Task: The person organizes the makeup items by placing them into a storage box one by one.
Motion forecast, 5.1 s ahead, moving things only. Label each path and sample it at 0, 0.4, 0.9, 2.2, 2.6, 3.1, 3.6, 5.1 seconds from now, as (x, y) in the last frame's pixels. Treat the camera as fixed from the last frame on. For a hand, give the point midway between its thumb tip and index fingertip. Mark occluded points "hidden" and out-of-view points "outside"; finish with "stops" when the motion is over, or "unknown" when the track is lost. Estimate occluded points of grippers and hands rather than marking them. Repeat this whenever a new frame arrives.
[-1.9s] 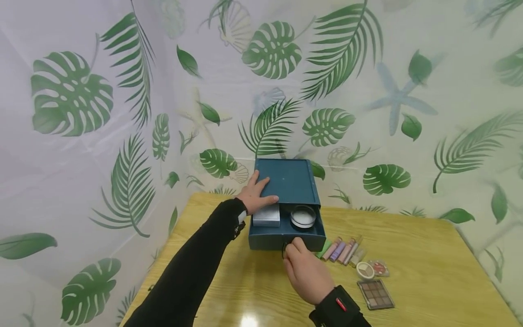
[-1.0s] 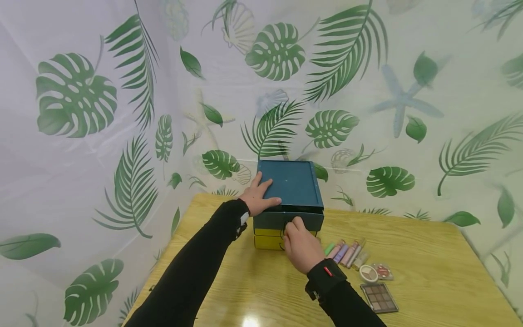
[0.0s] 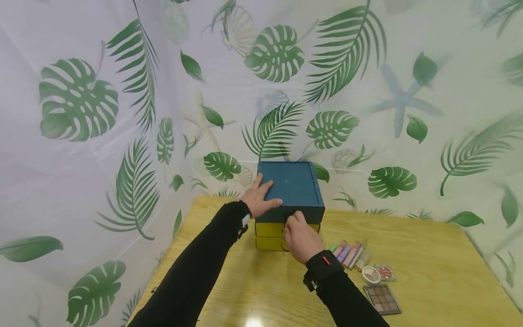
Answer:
yellow drawer: (278, 231) (278, 231) (284, 231) (288, 239) (288, 245) (289, 250) stops
right hand: (291, 224) (294, 217) (291, 236) (294, 249) (295, 261) (294, 275) (295, 283) unknown

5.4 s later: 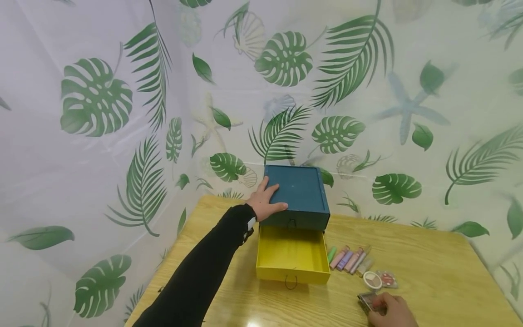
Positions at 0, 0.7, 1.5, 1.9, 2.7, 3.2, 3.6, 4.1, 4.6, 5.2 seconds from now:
square eyeshadow palette: hidden (342, 264) (294, 252) (278, 253) (273, 252) stops

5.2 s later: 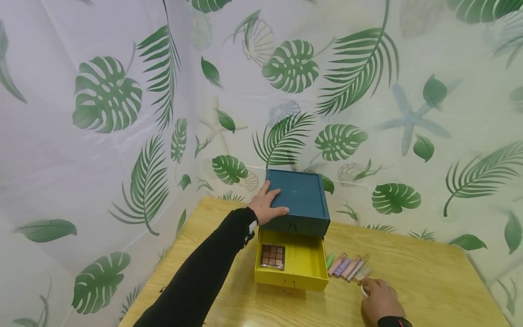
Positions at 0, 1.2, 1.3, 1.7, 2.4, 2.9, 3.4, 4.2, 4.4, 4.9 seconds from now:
round white compact: (368, 290) (348, 267) (341, 262) (313, 257) (304, 258) (302, 260) stops
right hand: (364, 281) (343, 254) (335, 248) (312, 247) (304, 250) (302, 252) (301, 253) (298, 250) (300, 248) (311, 243)

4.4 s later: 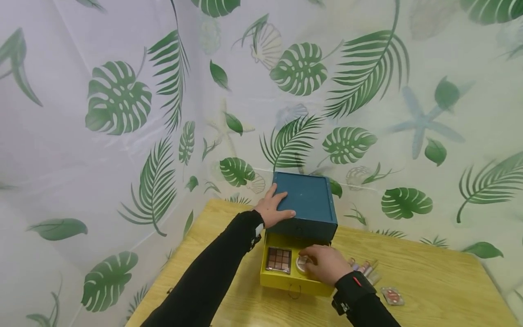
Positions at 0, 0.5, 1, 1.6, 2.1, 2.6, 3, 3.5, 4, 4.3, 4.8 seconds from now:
small red patterned compact: (393, 296) (393, 296) hidden hidden (387, 292) (387, 292) (387, 292) (368, 269) (328, 263) (321, 265) (314, 267)
right hand: (307, 252) (318, 247) (364, 255) (380, 271) (379, 278) unknown

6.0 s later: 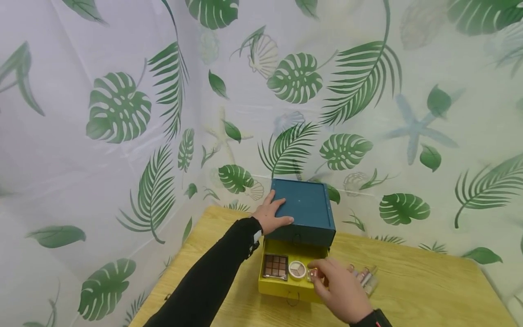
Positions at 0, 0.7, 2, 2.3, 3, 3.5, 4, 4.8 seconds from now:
yellow drawer: (294, 271) (296, 271) (295, 257) (295, 254) stops
right hand: (312, 264) (297, 299) (295, 269) (295, 261) (294, 256) (306, 257) (297, 269) (296, 284)

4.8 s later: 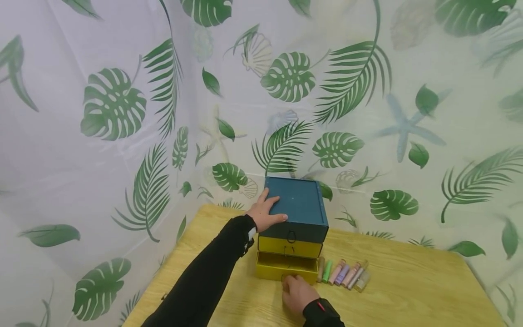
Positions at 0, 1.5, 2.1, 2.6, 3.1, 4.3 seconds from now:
yellow drawer: (288, 268) (284, 285) stops

